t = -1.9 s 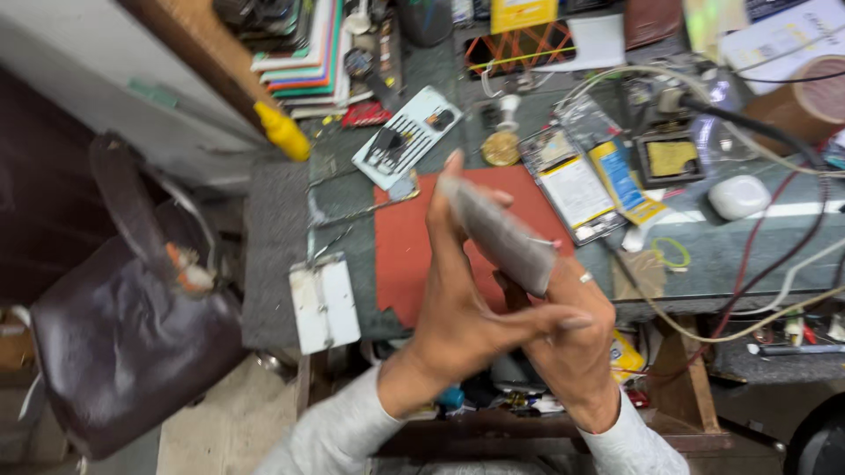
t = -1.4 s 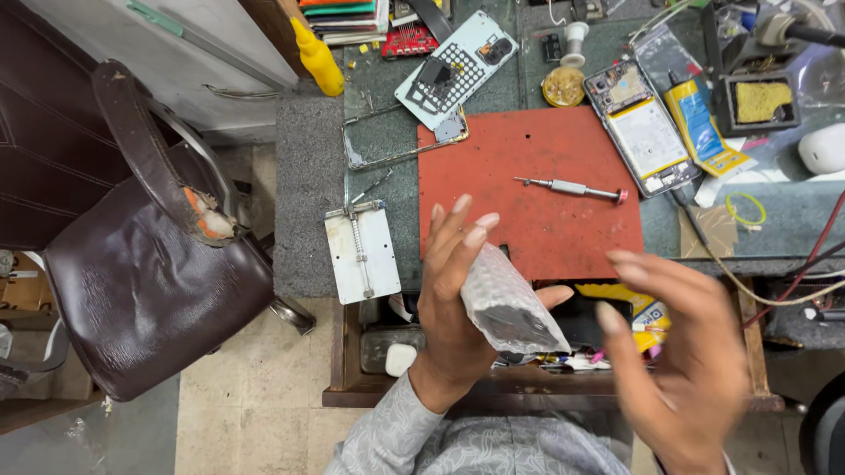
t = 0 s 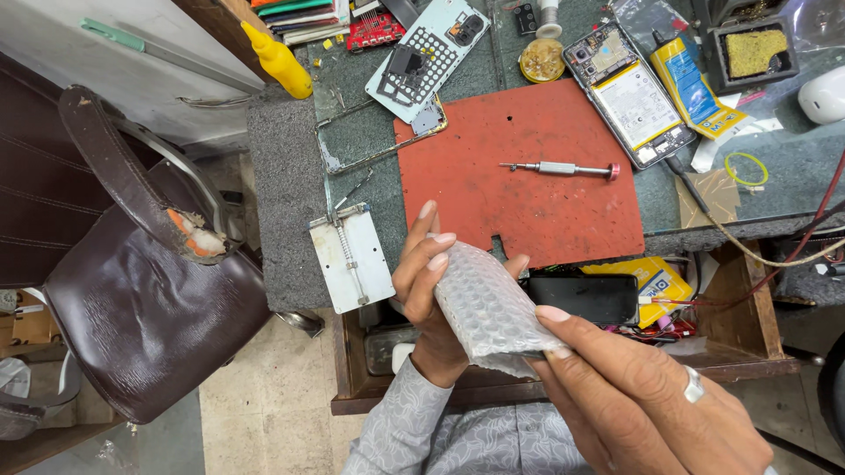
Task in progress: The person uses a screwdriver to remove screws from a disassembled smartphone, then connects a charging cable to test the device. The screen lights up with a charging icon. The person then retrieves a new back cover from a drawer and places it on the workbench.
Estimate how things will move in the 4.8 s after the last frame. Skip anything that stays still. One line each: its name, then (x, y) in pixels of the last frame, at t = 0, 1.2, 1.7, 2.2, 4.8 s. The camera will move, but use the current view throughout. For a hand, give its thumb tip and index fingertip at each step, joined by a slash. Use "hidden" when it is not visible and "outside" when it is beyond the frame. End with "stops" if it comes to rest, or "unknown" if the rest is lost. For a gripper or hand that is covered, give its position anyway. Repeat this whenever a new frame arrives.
bubble wrap pouch: (488, 306) (541, 204) (554, 205) (549, 202) hidden
left hand: (530, 261)/(445, 264) (486, 274)/(400, 194) (462, 260)/(432, 196) (455, 254)/(416, 191) (488, 223)/(479, 176)
right hand: (544, 363)/(552, 341) (631, 197)/(643, 160) (636, 197)/(655, 169) (634, 199)/(654, 167) outside

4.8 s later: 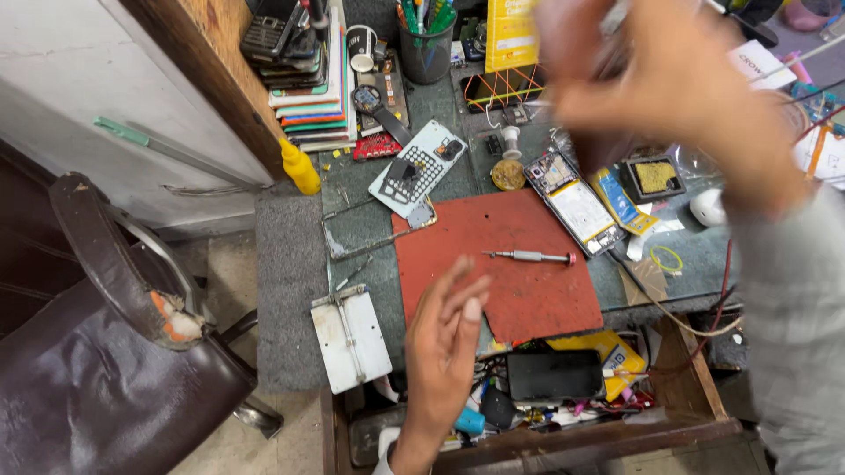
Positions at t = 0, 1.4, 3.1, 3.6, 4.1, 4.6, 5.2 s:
brown leather flip case: (584, 66) (492, 303) hidden hidden hidden hidden hidden
silver precision screwdriver: (531, 256) (531, 256) (531, 256) (483, 245) (435, 233) (427, 236) (427, 236)
opened smartphone with exposed battery: (573, 202) (573, 202) (573, 202) (570, 205) (572, 209) (507, 301) (516, 299)
beige charging cable with black plug: (660, 306) (660, 306) (660, 306) (660, 306) (669, 307) (678, 308) (649, 289)
left hand: (472, 305)/(462, 264) (475, 303)/(457, 253) (509, 307)/(514, 279) (463, 265)/(466, 245) (422, 258)/(422, 233) (389, 273)/(387, 255) (356, 289)/(354, 274)
right hand: (553, 112)/(594, 18) (558, 289)/(548, 270) (601, 163)/(606, 149) (577, 254)/(604, 223) (612, 249)/(608, 230) (567, 317)/(542, 291) (610, 334)/(603, 322)

